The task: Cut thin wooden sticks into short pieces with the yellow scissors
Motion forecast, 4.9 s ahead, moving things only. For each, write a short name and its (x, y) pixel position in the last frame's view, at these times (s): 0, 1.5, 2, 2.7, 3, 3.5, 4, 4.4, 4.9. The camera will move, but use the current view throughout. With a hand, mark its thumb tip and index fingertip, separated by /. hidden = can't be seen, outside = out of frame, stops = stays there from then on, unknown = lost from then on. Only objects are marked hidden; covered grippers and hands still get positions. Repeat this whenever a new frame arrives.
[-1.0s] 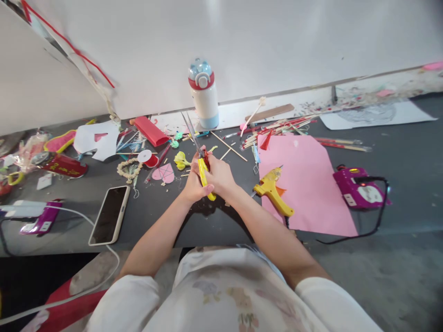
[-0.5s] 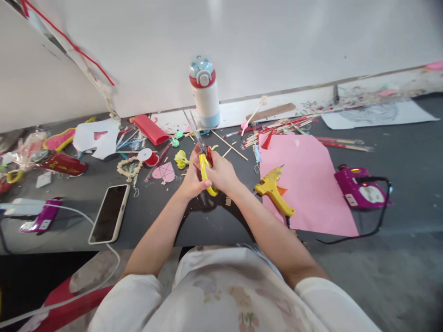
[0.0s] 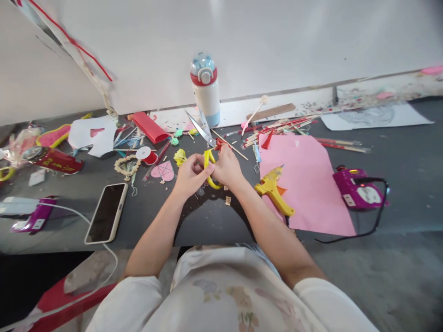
yellow and red handled scissors: (210, 148) (198, 162) (200, 162) (198, 161) (204, 156) stops
left hand: (216, 168)/(206, 167) (181, 151)/(181, 150) (184, 151)/(171, 146) (185, 151)/(174, 145) (186, 155)/(189, 142) (218, 187)/(202, 142) (218, 186)/(202, 142) (217, 184)/(204, 143) (218, 183)/(207, 143)
right hand: (206, 160)/(214, 151) (192, 172)/(203, 167) (193, 172)/(205, 171) (192, 169)/(205, 168) (196, 161)/(206, 165) (197, 161)/(203, 168) (197, 161)/(203, 167) (197, 162)/(201, 166) (197, 165)/(198, 164)

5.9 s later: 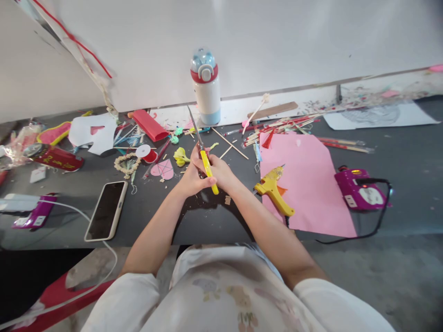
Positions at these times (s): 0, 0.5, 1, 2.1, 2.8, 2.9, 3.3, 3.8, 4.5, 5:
left hand: (215, 181)/(208, 144) (213, 180)/(206, 142) (211, 184)/(205, 142) (183, 146)/(180, 143) (176, 147)/(180, 147) (177, 146)/(180, 147) (179, 145)/(180, 148) (177, 145)/(180, 141) (216, 183)/(202, 141) (215, 182)/(204, 142)
right hand: (197, 162)/(200, 166) (196, 161)/(202, 167) (195, 161)/(203, 167) (193, 167)/(207, 158) (194, 170)/(204, 160) (194, 169)/(204, 160) (194, 169)/(205, 162) (195, 165)/(205, 164) (196, 160)/(201, 167) (196, 159)/(204, 167)

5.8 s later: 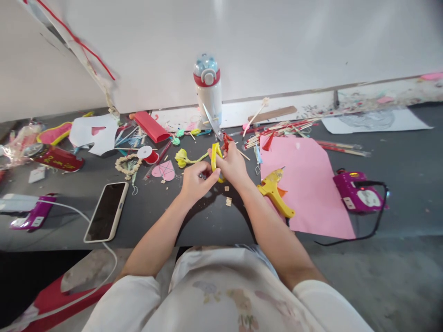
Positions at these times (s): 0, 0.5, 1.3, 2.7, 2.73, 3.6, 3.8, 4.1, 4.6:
yellow and red handled scissors: (217, 143) (212, 147) (200, 160) (198, 162) (198, 162) (202, 153) (202, 153) (201, 153) (214, 144)
left hand: (218, 171)/(210, 177) (216, 175)/(207, 185) (184, 149)/(180, 143) (177, 146)/(179, 147) (177, 146)/(179, 146) (217, 181)/(205, 144) (216, 180)/(205, 145) (215, 181)/(206, 145) (216, 167)/(207, 159)
right hand: (210, 152)/(222, 151) (202, 157)/(217, 154) (196, 171)/(206, 166) (192, 172)/(204, 173) (192, 172)/(204, 173) (198, 162)/(204, 170) (198, 163)/(204, 170) (197, 163)/(205, 170) (209, 154)/(218, 154)

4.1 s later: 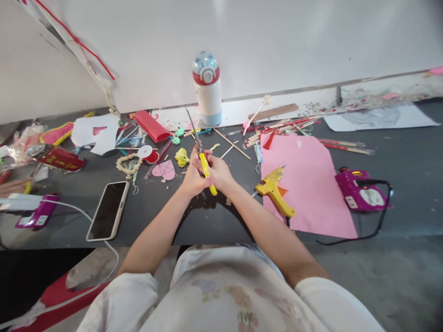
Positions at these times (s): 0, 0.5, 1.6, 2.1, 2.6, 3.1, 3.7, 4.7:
yellow and red handled scissors: (201, 152) (213, 143) (199, 160) (198, 160) (199, 160) (198, 160) (206, 150) (203, 151)
left hand: (214, 180)/(206, 144) (216, 166)/(206, 159) (183, 151)/(180, 147) (178, 148)/(181, 149) (177, 149)/(182, 150) (179, 148)/(182, 148) (218, 183)/(209, 145) (213, 182)/(208, 147)
right hand: (197, 162)/(205, 169) (209, 153)/(218, 153) (195, 170)/(206, 166) (193, 171)/(206, 168) (193, 171)/(206, 169) (192, 170)/(206, 171) (198, 158)/(203, 166) (198, 160)/(204, 165)

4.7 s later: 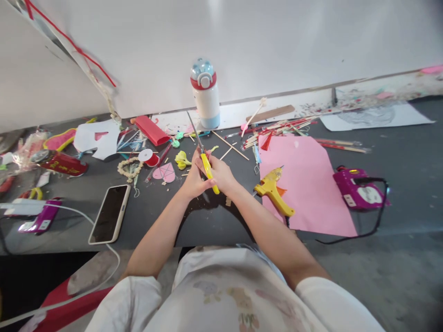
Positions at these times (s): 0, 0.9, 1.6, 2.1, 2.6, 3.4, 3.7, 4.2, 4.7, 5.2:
left hand: (213, 183)/(207, 149) (181, 148)/(179, 145) (175, 147)/(180, 152) (178, 147)/(181, 150) (177, 147)/(182, 153) (180, 147)/(182, 154) (179, 147)/(182, 154) (179, 146)/(181, 151) (215, 180)/(209, 149) (217, 180)/(208, 149)
right hand: (198, 162)/(204, 167) (195, 168)/(208, 160) (194, 171)/(205, 162) (195, 170)/(206, 166) (194, 170)/(206, 165) (195, 169)/(207, 166) (195, 170)/(206, 167) (193, 169)/(206, 170) (199, 161)/(203, 168) (199, 163)/(200, 168)

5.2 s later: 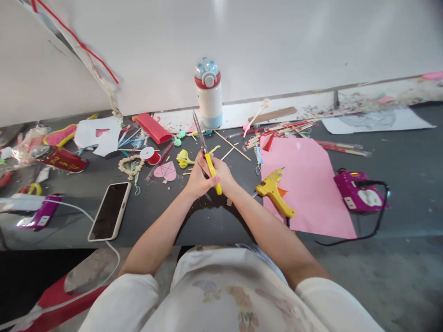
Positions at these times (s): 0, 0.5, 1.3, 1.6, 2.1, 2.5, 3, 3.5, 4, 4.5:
yellow and red handled scissors: (206, 153) (206, 153) (215, 145) (212, 149) (205, 157) (201, 160) (201, 161) (201, 160) (204, 154) (204, 154)
left hand: (218, 179)/(210, 148) (218, 179)/(210, 149) (219, 172)/(208, 173) (216, 175)/(207, 183) (184, 148)/(178, 141) (179, 148)/(181, 150) (179, 147)/(182, 150) (181, 145)/(182, 145) (218, 182)/(213, 148) (219, 177)/(209, 147)
right hand: (201, 162)/(201, 167) (201, 162)/(204, 168) (208, 154)/(219, 155) (204, 158)/(218, 156) (198, 166)/(210, 163) (195, 170)/(207, 166) (196, 170)/(206, 167) (195, 168)/(207, 170) (200, 161)/(203, 167) (201, 161)/(202, 168)

